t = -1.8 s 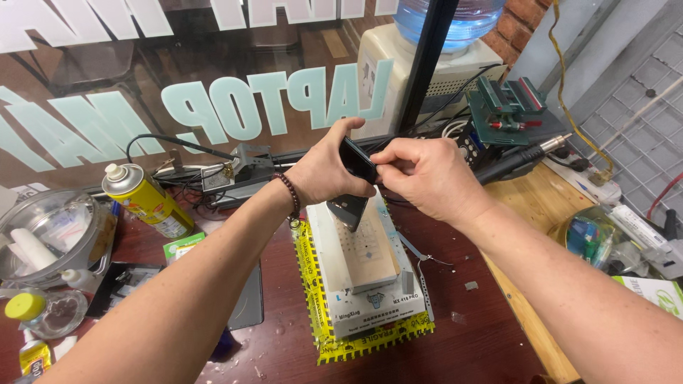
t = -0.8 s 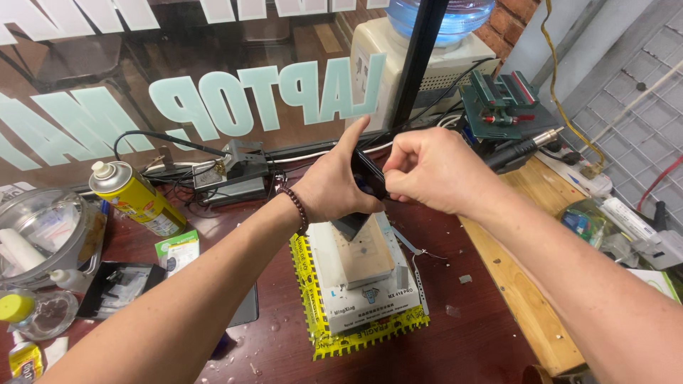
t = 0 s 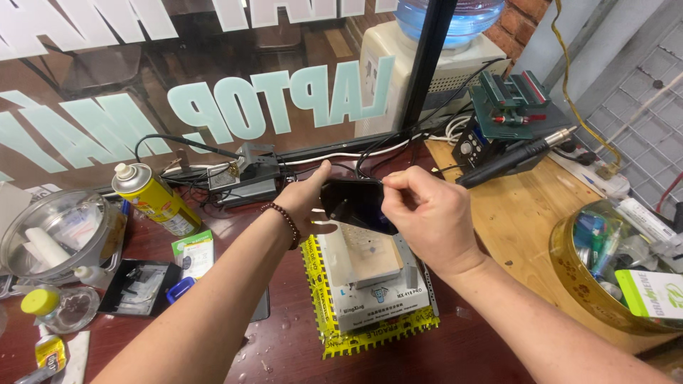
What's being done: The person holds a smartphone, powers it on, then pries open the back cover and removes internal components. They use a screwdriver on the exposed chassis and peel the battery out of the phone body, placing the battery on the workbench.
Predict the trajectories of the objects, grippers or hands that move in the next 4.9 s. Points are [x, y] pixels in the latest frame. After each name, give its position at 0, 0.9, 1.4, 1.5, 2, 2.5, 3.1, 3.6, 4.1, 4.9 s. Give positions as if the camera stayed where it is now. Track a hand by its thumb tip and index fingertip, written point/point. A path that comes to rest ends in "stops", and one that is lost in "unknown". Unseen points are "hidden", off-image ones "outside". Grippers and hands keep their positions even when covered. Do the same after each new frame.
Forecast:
black smartphone: [360, 205] [362, 213] [363, 204] [364, 202] [370, 204] [373, 196] [385, 200] [388, 201] [352, 222] [354, 237]
black inner back frame of the phone: hidden hidden hidden hidden hidden hidden hidden hidden [352, 222] [354, 237]
left hand: [329, 165]/[335, 186] [361, 172]/[352, 164] [358, 179]/[352, 147] [364, 179]/[357, 143] [379, 180]/[367, 144] [403, 198]/[376, 132] [413, 223]/[359, 132] [415, 233]/[360, 139] [330, 170]/[360, 188] [344, 225]/[333, 211]
right hand: [389, 189]/[391, 184] [383, 218]/[387, 214] [363, 168]/[368, 164] [366, 166]/[369, 156] [376, 150]/[376, 144] [387, 159]/[386, 155] [380, 153]/[382, 157] [376, 160]/[377, 164] [365, 189]/[357, 193] [417, 269]/[421, 263]

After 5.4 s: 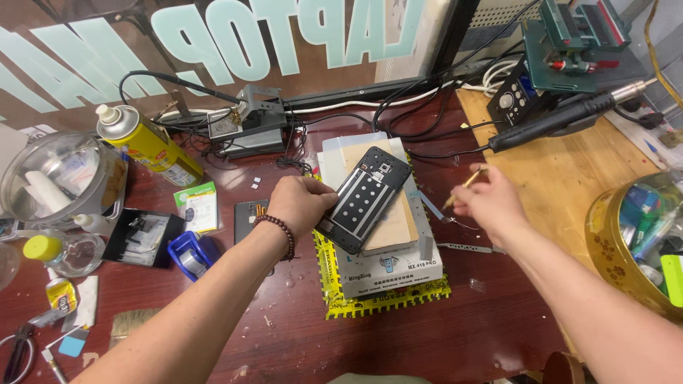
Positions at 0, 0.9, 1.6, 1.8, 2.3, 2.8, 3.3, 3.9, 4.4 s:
brass precision screwdriver: [464, 188] [434, 153] [455, 161] [465, 157] [455, 144] [441, 149] [425, 154] [421, 150] [433, 157]
left hand: [333, 198]/[332, 196] [390, 179]/[388, 191] [283, 228]/[288, 225] [291, 223]/[294, 220] [303, 200]/[300, 193] [371, 236]/[327, 209] [370, 219]/[331, 210] [376, 232]/[336, 200] [346, 210]/[332, 204]
right hand: [457, 190]/[470, 171] [437, 147]/[453, 121] [443, 162]/[476, 130] [457, 158]/[492, 120] [450, 142]/[465, 130] [433, 147]/[445, 140] [418, 152]/[429, 144] [411, 151]/[421, 143] [420, 170]/[415, 165]

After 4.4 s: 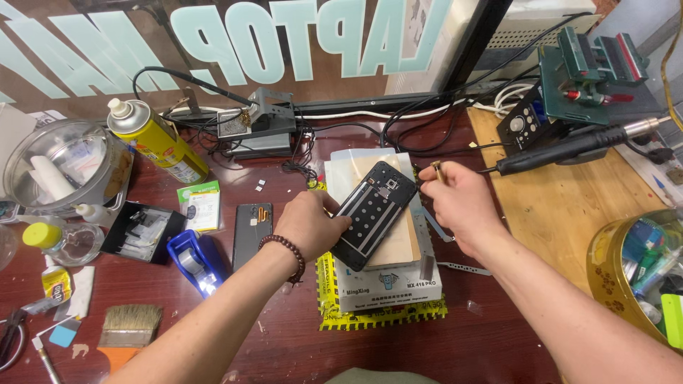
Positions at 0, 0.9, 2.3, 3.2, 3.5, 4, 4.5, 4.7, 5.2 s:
black smartphone: [370, 214] [375, 192] [361, 176] [350, 170] [380, 181] [381, 182] [382, 189] [382, 191] [374, 186]
black inner back frame of the phone: [370, 214] [373, 193] [355, 179] [347, 173] [378, 186] [390, 190] [409, 199] [408, 200] [391, 193]
brass precision screwdriver: [440, 175] [432, 186] [366, 206] [386, 215] [424, 152] [435, 130] [438, 138] [423, 132] [420, 104]
left hand: [349, 222]/[335, 214] [350, 201]/[348, 203] [337, 159]/[371, 168] [348, 162]/[370, 168] [386, 194]/[362, 161] [400, 198]/[385, 179] [399, 203]/[387, 190] [398, 204]/[383, 189] [386, 201]/[382, 185]
right hand: [426, 187]/[422, 182] [405, 191]/[402, 184] [344, 240]/[360, 193] [356, 222]/[362, 196] [401, 158]/[397, 138] [408, 140]/[398, 125] [414, 148]/[411, 137] [414, 138]/[415, 130] [398, 123]/[400, 129]

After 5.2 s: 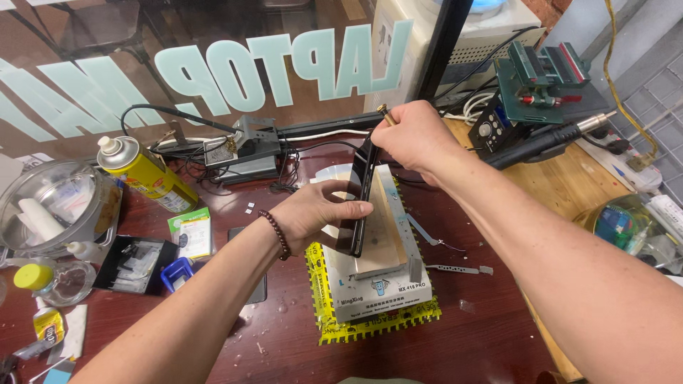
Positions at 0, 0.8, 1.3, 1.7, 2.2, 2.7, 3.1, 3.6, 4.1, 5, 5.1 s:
black smartphone: [357, 197] [338, 197] [332, 190] [348, 193] [352, 195] [350, 198] [353, 200] [360, 203] [363, 200] [355, 195] [357, 198]
black inner back frame of the phone: [365, 197] [373, 208] [389, 209] [467, 223] [467, 254] stops
brass precision screwdriver: [390, 118] [409, 145] [446, 181] [522, 215] [523, 214] [484, 231] [433, 252] stops
white Oppo battery with green pull tab: hidden [339, 206] [332, 199] [347, 201] [352, 202] [350, 205] [353, 208] [360, 211] [362, 208] [355, 203] [356, 204]
left hand: [369, 210]/[366, 196] [327, 190]/[351, 198] [303, 175]/[349, 181] [348, 215]/[358, 196] [353, 220]/[361, 196] [346, 209]/[358, 196] [351, 207]/[361, 197] [359, 220]/[367, 199] [362, 220]/[370, 198] [353, 201]/[365, 189] [354, 206]/[365, 195]
right hand: [374, 137]/[377, 143] [391, 160]/[393, 154] [429, 172]/[428, 166] [503, 201]/[503, 198] [511, 209]/[519, 216] [426, 248]/[432, 245] [404, 184]/[404, 174] [380, 177]/[379, 147] [380, 181]/[379, 153] [370, 199]/[377, 197] [374, 199]/[380, 199]

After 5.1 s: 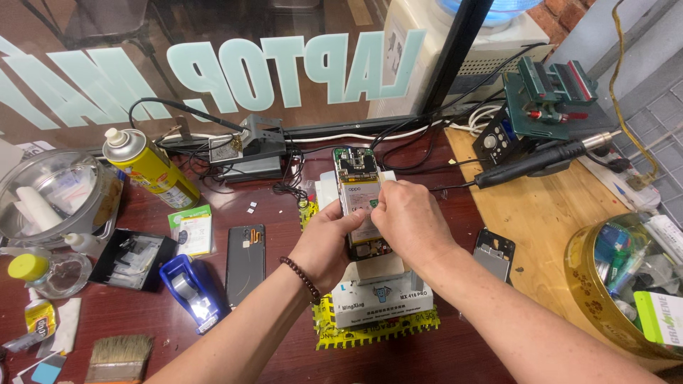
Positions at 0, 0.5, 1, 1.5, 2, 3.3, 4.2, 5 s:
black smartphone: [362, 203] [357, 192] [341, 183] [338, 230] [351, 216] [357, 237] stops
white Oppo battery with green pull tab: [362, 209] [356, 198] [342, 190] [348, 215] [357, 208] [388, 163] [306, 181] [286, 256]
left hand: [359, 211]/[371, 200] [362, 199]/[368, 184] [343, 195]/[349, 179] [333, 182]/[368, 195] [348, 192]/[369, 193] [347, 174]/[340, 183] [296, 187]/[307, 185] [214, 231]/[187, 222]
right hand: [380, 205]/[386, 205] [376, 193]/[385, 195] [365, 183]/[373, 171] [357, 183]/[352, 171] [352, 188]/[358, 214] [408, 168]/[400, 152] [331, 173]/[326, 171] [366, 183]/[358, 178]

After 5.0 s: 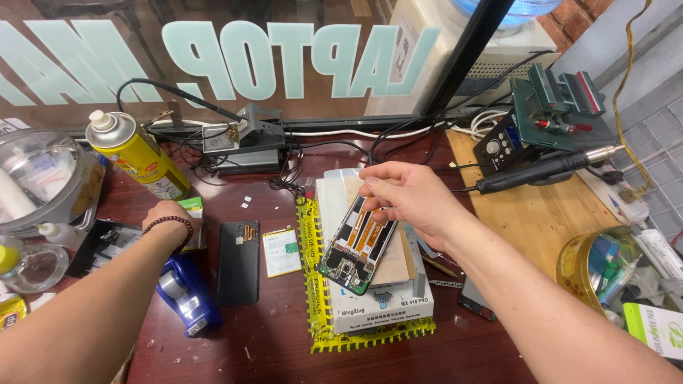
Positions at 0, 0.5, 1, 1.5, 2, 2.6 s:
replacement battery with yellow edges: [193, 229] [193, 224] [325, 190] [369, 199] [374, 200] [364, 197]
left hand: [202, 224]/[173, 213] [197, 214]/[172, 210] [318, 172]/[309, 173] [361, 175]/[358, 175] [364, 173]/[361, 173] [359, 163]/[360, 166]
right hand: [371, 184]/[362, 178] [379, 177]/[372, 170] [354, 150]/[345, 125] [389, 166]/[386, 156] [392, 170]/[392, 160] [391, 173]/[390, 166]

